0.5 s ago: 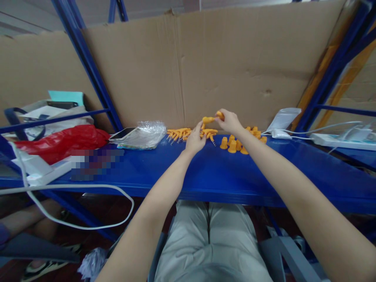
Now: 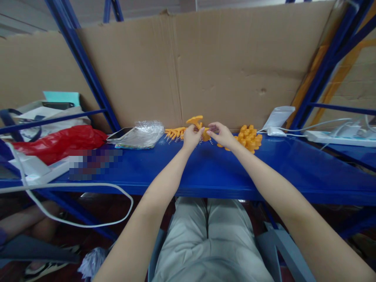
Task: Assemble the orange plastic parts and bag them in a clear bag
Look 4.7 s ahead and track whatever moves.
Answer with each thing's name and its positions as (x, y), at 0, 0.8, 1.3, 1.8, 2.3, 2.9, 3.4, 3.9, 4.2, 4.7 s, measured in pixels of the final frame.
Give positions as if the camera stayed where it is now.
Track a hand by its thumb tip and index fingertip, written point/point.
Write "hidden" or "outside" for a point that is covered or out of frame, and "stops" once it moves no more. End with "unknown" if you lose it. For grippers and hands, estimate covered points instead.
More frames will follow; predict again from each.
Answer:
orange T-handle corkscrew: (196, 121) (202, 129) (200, 126) (199, 126) (199, 126) (201, 128) (203, 125) (202, 126) (203, 126) (201, 130)
orange bell-shaped plastic sleeve: (207, 135) (216, 129) (213, 126) (214, 126) (214, 126) (215, 130) stops
left hand: (203, 128)/(201, 130) (201, 135)/(201, 123) (197, 131)/(200, 123) (197, 127)/(196, 116) (196, 128)/(196, 115) (196, 130)/(200, 118) (198, 129)/(204, 117) (198, 129)/(203, 114) (199, 129)/(203, 114) (198, 134)/(198, 121)
right hand: (206, 132)/(205, 128) (214, 125)/(217, 130) (212, 122)/(218, 127) (215, 119)/(218, 130) (213, 125)/(215, 126) (214, 134)/(214, 131) (213, 134)/(212, 132) (212, 133)/(211, 131) (212, 135)/(212, 133) (215, 132)/(212, 130)

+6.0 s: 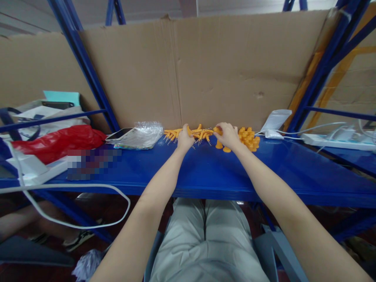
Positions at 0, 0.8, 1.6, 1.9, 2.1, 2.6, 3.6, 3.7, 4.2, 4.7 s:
left hand: (191, 136)/(188, 124) (189, 136)/(186, 124) (190, 136)/(188, 124) (192, 137)/(194, 124) (194, 137)/(196, 126) (194, 136)/(195, 131) (186, 137)/(186, 130) (187, 138)/(186, 131) (189, 139)/(188, 132) (176, 136)/(168, 124)
right hand: (215, 131)/(215, 128) (217, 138)/(216, 135) (221, 135)/(219, 135) (213, 132)/(210, 132) (207, 139)/(203, 136) (205, 140)/(199, 139) (200, 136)/(198, 131) (201, 136)/(199, 130) (206, 140)/(205, 135) (214, 140)/(210, 139)

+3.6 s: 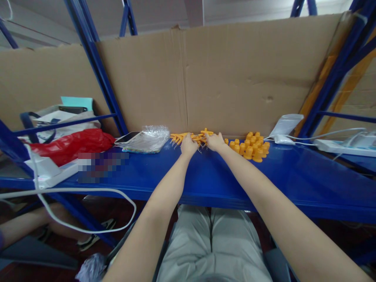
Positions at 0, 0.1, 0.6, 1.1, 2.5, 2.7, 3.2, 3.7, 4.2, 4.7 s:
left hand: (193, 141)/(193, 134) (194, 142)/(193, 135) (195, 143)/(194, 136) (182, 140)/(175, 128) (161, 135)/(153, 125) (184, 128)/(184, 125) (202, 144)/(204, 147) (205, 153)/(208, 150) (205, 152)/(206, 148) (205, 152)/(205, 147)
right hand: (207, 140)/(205, 135) (208, 141)/(205, 135) (213, 145)/(211, 140) (221, 145)/(217, 144) (224, 143)/(219, 142) (223, 145)/(219, 143) (223, 152)/(219, 147) (227, 147)/(223, 143) (222, 149)/(219, 147) (217, 153)/(216, 154)

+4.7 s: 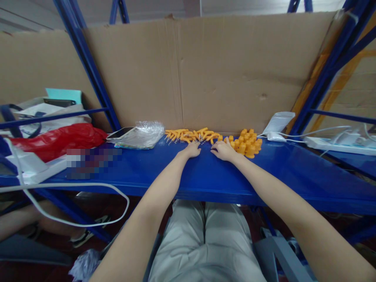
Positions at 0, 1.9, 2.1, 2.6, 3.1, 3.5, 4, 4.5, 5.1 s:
orange T-handle corkscrew: (203, 132) hidden (203, 133) (207, 128) (208, 138) (205, 139) (205, 140) (207, 143) (203, 141)
right hand: (211, 150)/(210, 151) (213, 147)/(210, 150) (211, 147)/(208, 145) (210, 134)/(206, 140) (209, 137)/(211, 141) (213, 137)/(213, 141) (215, 136)/(216, 139) (216, 134)/(219, 136) (221, 134)/(219, 130)

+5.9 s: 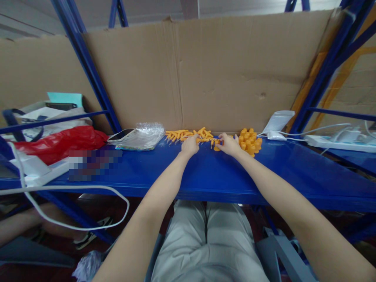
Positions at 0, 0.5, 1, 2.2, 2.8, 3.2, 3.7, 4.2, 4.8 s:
left hand: (197, 143)/(199, 138) (194, 142)/(198, 136) (194, 142)/(197, 135) (202, 142)/(202, 130) (200, 143)/(198, 133) stops
right hand: (216, 144)/(216, 139) (215, 147)/(214, 142) (218, 144)/(216, 142) (221, 142)/(216, 129) (219, 141)/(216, 129) (219, 139)/(219, 134) (218, 136)/(220, 137) (219, 142)/(220, 136) (218, 138)/(220, 141)

